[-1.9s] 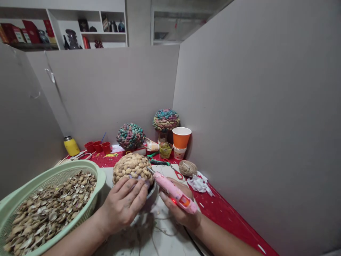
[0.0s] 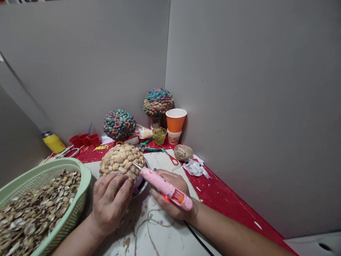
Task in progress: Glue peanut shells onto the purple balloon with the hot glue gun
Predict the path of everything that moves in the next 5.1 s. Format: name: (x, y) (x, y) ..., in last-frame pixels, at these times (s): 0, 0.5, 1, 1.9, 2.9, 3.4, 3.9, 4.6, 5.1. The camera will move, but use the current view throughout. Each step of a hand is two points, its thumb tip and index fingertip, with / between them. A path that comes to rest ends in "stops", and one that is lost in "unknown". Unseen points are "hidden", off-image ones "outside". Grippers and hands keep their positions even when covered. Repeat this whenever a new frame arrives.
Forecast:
pink hot glue gun: (166, 189) (166, 189) (167, 190) (164, 202) (152, 220) (161, 215) (170, 211) (166, 195) (172, 194)
peanut shell: hidden hidden hidden (139, 204) (142, 225) (143, 237) (148, 247) (147, 241) (131, 197)
left hand: (127, 186)/(130, 183) (129, 186)/(132, 183) (131, 183)/(133, 178) (140, 198)/(138, 197) (139, 225)/(139, 210) (137, 239)/(145, 212) (140, 249)/(144, 228) (142, 242)/(138, 226) (127, 195)/(122, 191)
right hand: (154, 189)/(163, 196) (155, 190)/(159, 195) (154, 188)/(162, 196) (151, 204)/(152, 207) (142, 229)/(146, 225) unknown

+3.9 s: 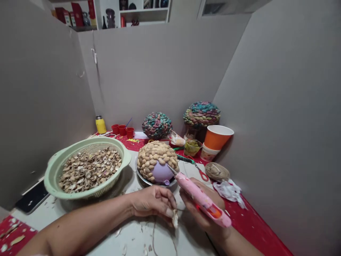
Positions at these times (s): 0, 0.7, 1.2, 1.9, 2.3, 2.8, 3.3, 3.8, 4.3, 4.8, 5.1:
pink hot glue gun: (202, 201) (201, 188) (208, 188) (210, 189) (207, 197) (197, 203) (196, 205) (195, 204) (195, 202) stops
peanut shell: (175, 219) (178, 212) (169, 177) (170, 192) (166, 175) (166, 175) (166, 175) (166, 175) (165, 174) stops
left hand: (171, 215)/(171, 207) (176, 209)/(169, 201) (168, 174)/(162, 171) (165, 191)/(168, 194) (163, 175)/(157, 172) (164, 175)/(157, 170) (163, 176)/(157, 171) stops
right hand: (181, 193)/(177, 190) (188, 182)/(191, 189) (203, 188)/(195, 191) (200, 187)/(198, 191) (199, 196)/(195, 197) (187, 204)/(191, 206) (183, 205)/(191, 209) (183, 204)/(192, 208) (182, 200)/(193, 207) (181, 200)/(194, 205) (184, 197)/(194, 204)

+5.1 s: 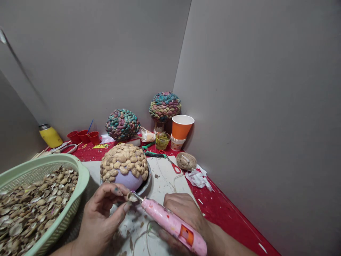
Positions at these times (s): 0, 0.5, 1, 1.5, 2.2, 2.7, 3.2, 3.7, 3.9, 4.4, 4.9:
peanut shell: (132, 197) (130, 196) (129, 194) (128, 192) (127, 192) (128, 192) (130, 193) (133, 198) (134, 198) (133, 197) (131, 194)
left hand: (128, 202)/(121, 197) (126, 200)/(119, 197) (125, 199)/(118, 197) (123, 198)/(116, 195) (123, 196)/(116, 194) (124, 198)/(117, 196) (125, 198)/(119, 195) (127, 204)/(124, 198) (127, 203)/(124, 197) (127, 201)/(123, 196) (124, 200)/(120, 194)
right hand: (158, 227)/(171, 227) (160, 226)/(167, 225) (160, 225)/(162, 222) (159, 225)/(167, 223) (159, 225)/(169, 225) (157, 230)/(171, 228) (157, 232)/(171, 230) (157, 230)/(170, 229) (156, 234)/(171, 231) stops

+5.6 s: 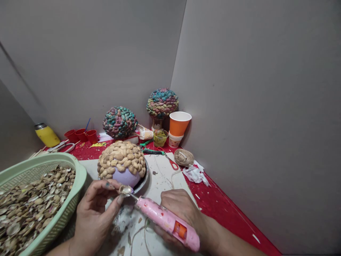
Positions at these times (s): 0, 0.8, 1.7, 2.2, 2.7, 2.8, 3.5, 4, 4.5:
pink hot glue gun: (167, 222) (138, 245) (135, 243) stops
peanut shell: (126, 190) (92, 199) (102, 193) (102, 186) (110, 180) (112, 181) (123, 178) stops
left hand: (121, 195)/(114, 189) (84, 209)/(65, 207) (97, 200)/(82, 198) (95, 192)/(83, 187) (104, 187)/(100, 182) (106, 191)/(104, 184) (120, 203)/(130, 194) (122, 199)/(131, 192) (119, 191)/(126, 186)
right hand: (154, 226)/(168, 224) outside/(149, 238) (132, 184)/(124, 144) (127, 183)/(122, 145) (123, 181)/(122, 145) (125, 175)/(123, 146) (127, 172)/(124, 146) stops

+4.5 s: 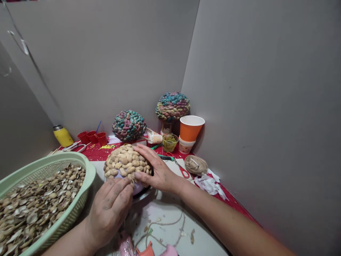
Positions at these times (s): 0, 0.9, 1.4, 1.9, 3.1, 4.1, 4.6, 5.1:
purple balloon covered with shells: (127, 168) (131, 167) (132, 167) (132, 167) (126, 173) (121, 175) stops
left hand: (126, 194)/(132, 190) (127, 188)/(129, 180) (130, 188)/(130, 180) (129, 188)/(130, 185) (124, 186)/(119, 164) stops

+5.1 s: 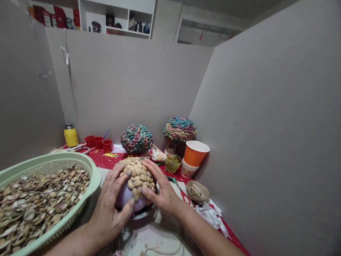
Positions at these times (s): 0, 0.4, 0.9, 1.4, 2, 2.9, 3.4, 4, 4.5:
pink hot glue gun: outside outside outside outside outside outside outside (176, 251) outside
purple balloon covered with shells: (135, 183) (135, 184) (135, 184) (134, 184) (131, 185) (130, 186) (129, 186) (124, 186) (124, 186)
left hand: (129, 195)/(131, 174) (129, 195)/(131, 174) (129, 194)/(131, 174) (125, 193)/(122, 171) (114, 192)/(113, 170) (118, 194)/(116, 171) (116, 193)/(117, 171) (124, 228)/(127, 218) outside
right hand: (142, 190)/(142, 164) (142, 189)/(142, 164) (142, 189)/(142, 163) (142, 189)/(142, 164) (145, 181)/(145, 159) outside outside outside outside

